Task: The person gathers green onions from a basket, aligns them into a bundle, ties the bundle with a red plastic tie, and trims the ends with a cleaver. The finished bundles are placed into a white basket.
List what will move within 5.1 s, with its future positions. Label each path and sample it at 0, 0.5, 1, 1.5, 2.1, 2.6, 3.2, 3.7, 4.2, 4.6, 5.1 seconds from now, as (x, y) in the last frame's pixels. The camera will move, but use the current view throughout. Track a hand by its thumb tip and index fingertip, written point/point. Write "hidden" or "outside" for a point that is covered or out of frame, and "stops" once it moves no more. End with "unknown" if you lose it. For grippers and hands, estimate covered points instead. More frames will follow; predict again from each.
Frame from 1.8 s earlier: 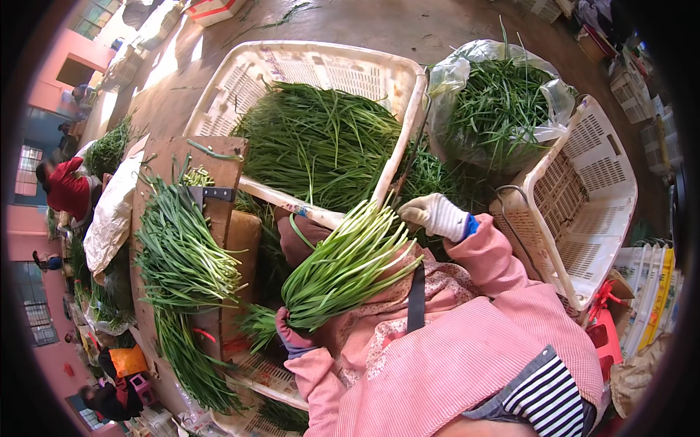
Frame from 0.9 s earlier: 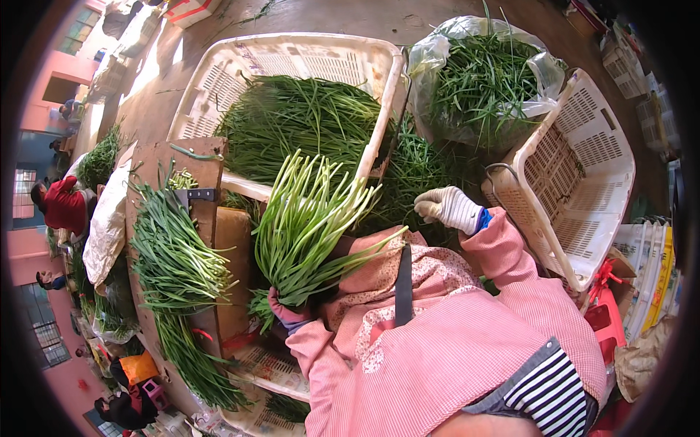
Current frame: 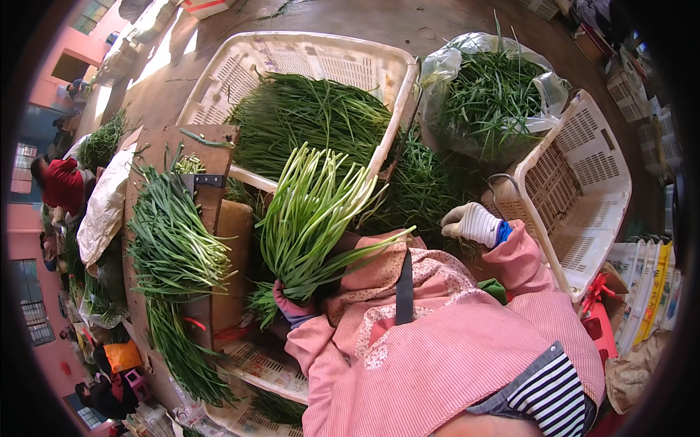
bunch of green onions: (312, 227) (312, 228) (305, 239) (315, 259) (316, 254) (318, 253) (319, 252) (320, 252) (316, 242) (318, 264) (323, 274)
left hand: (275, 284)/(281, 271) (277, 282)/(280, 273) (273, 288)/(277, 276) (269, 312)/(275, 299) (269, 302)/(276, 292) (268, 301)/(276, 291) (268, 300)/(275, 290) (278, 301)/(274, 294) (271, 293)/(274, 282) (268, 311)/(271, 300) (271, 321)/(277, 324)
right hand: (443, 231)/(442, 222) (419, 196)/(422, 197) (316, 230)/(337, 217) (456, 189)/(469, 188) (344, 199)/(339, 175) (400, 171)/(393, 160) (370, 211)/(369, 211) (444, 170)/(441, 172) (398, 214)/(398, 219) (409, 184)/(411, 190) (371, 243)/(367, 240)

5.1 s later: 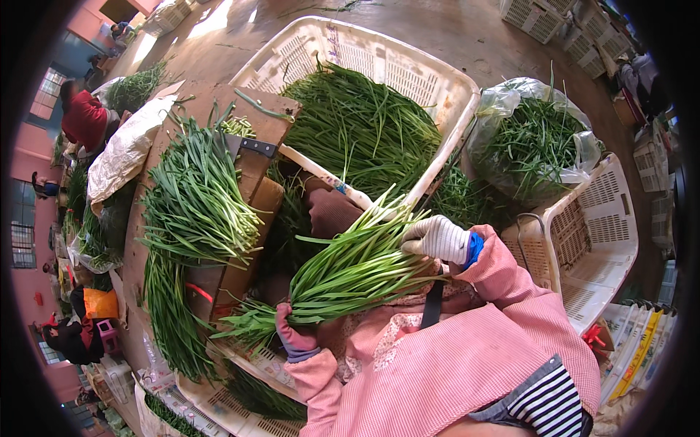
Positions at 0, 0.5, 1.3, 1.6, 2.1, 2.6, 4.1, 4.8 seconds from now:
bunch of green onions: (348, 271) (351, 270) (350, 269) (349, 269) (347, 270) (344, 273) (249, 169) (385, 102)
left hand: (283, 307)/(288, 312) (286, 300)/(289, 304) (283, 303)/(287, 307) (279, 302)/(283, 302) (281, 301)/(285, 298) (280, 298)/(284, 300) (243, 202)/(233, 161) (266, 246)/(264, 210)
right hand: (408, 249)/(404, 247) (376, 205)/(373, 185) (478, 161)/(476, 160) (455, 192)/(455, 187) (423, 183)/(425, 195) (405, 242)/(414, 237) (298, 230)/(288, 190) (367, 101)/(353, 112)

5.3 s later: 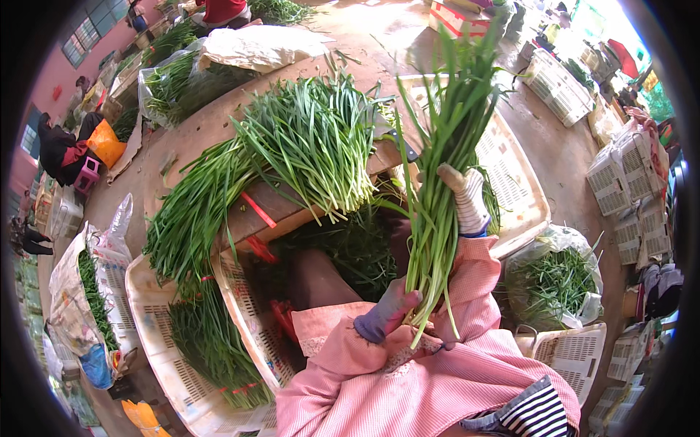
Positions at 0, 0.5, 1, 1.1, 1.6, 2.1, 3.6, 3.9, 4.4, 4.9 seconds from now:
bunch of green onions: (446, 175) (398, 195) (401, 202) (403, 200) (408, 192) (407, 196) (433, 164) (413, 135) (383, 148) (380, 152)
left hand: (417, 291)/(433, 280) (422, 280)/(417, 268) (421, 280)/(423, 274) (421, 277)/(423, 273) (417, 261)/(420, 260) (415, 259)/(418, 261) (450, 169)/(461, 154) (423, 134)/(433, 118) (384, 153)/(405, 136) (380, 164)/(410, 151)
right hand: (442, 167)/(432, 165) (411, 249)/(411, 219) (413, 245)/(412, 231) (421, 246)/(421, 237) (420, 246)/(422, 243) (542, 249)/(535, 247) (454, 270)/(443, 271) (484, 258)/(473, 263) (447, 239)/(441, 246) (448, 241)/(446, 244)

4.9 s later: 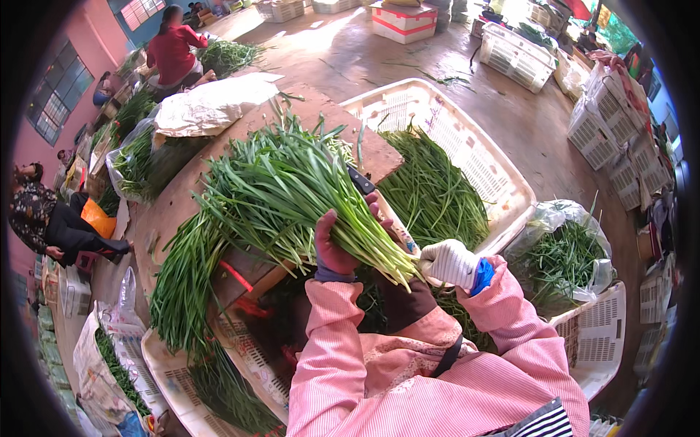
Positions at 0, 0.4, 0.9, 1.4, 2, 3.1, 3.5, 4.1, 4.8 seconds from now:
bunch of green onions: (326, 200) (326, 201) (320, 202) (322, 202) (334, 200) (271, 113) (284, 130) (286, 198) (286, 195)
left hand: (328, 212)/(357, 188) (336, 207)/(352, 185) (334, 209)/(362, 197) (338, 213)/(360, 199) (348, 207)/(363, 190) (278, 98)/(296, 91) (252, 101)/(273, 100) (231, 160)/(219, 158) (286, 228)/(272, 220)
right hand: (423, 264)/(422, 267) (420, 265)/(426, 260) (419, 252)/(423, 253) (395, 259)/(401, 256) (517, 287)/(522, 279) (342, 194)/(337, 166) (324, 203)/(322, 184) (317, 211)/(321, 201) (322, 245)/(327, 248)

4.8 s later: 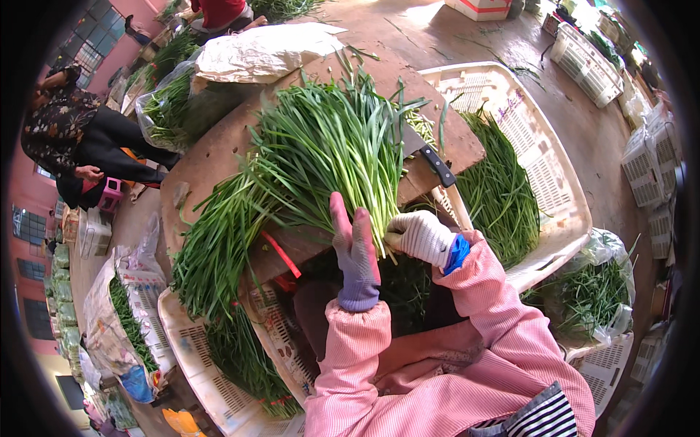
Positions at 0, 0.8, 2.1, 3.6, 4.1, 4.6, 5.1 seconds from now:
red plastic tie: hidden hidden hidden (301, 313) (300, 355) (341, 351) (368, 337)
left hand: (354, 214)/(334, 197) (327, 221)/(324, 201) (297, 322)/(291, 306) (293, 313)/(298, 309) (312, 364)/(316, 366) (351, 386)/(351, 382) (359, 371)/(359, 352)
right hand: (388, 236)/(391, 238) (400, 273)/(411, 273) (415, 275)/(421, 272) (420, 274)/(422, 271) (407, 284)/(406, 286) (329, 375)/(325, 371) (363, 340)/(353, 346)

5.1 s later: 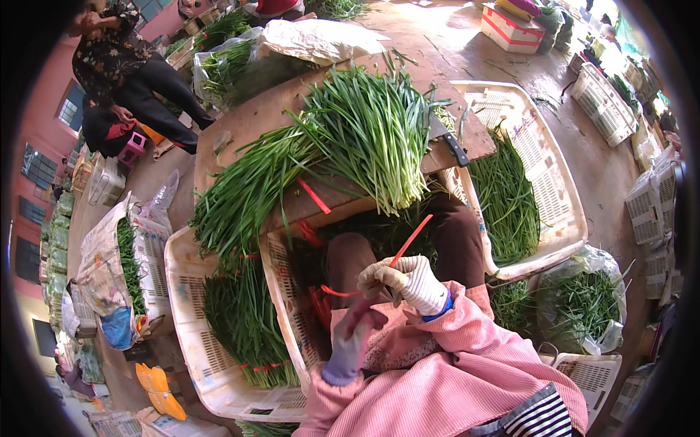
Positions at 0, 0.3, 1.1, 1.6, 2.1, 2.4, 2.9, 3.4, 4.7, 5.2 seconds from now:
red plastic tie: (383, 273) (419, 278) (395, 214) (402, 225) (409, 237) (429, 230) (426, 231) (431, 233) (412, 248) (405, 255)
left hand: (367, 310)/(368, 296) (353, 233)/(359, 227) (375, 193)/(381, 196) (389, 196)/(387, 204) (379, 202)/(379, 200) (372, 214)/(372, 208) (404, 193)/(385, 165) (410, 191)/(397, 153) (381, 246)/(398, 247) (373, 244)/(381, 238)
right hand: (381, 267)/(368, 277) (420, 256)/(413, 268) (390, 223)/(389, 223) (383, 226)/(386, 227) (406, 241)/(401, 244) (423, 229)/(414, 233) (420, 232)/(411, 238) (425, 233)/(416, 237) (416, 239)/(405, 247) (414, 249)/(408, 258)

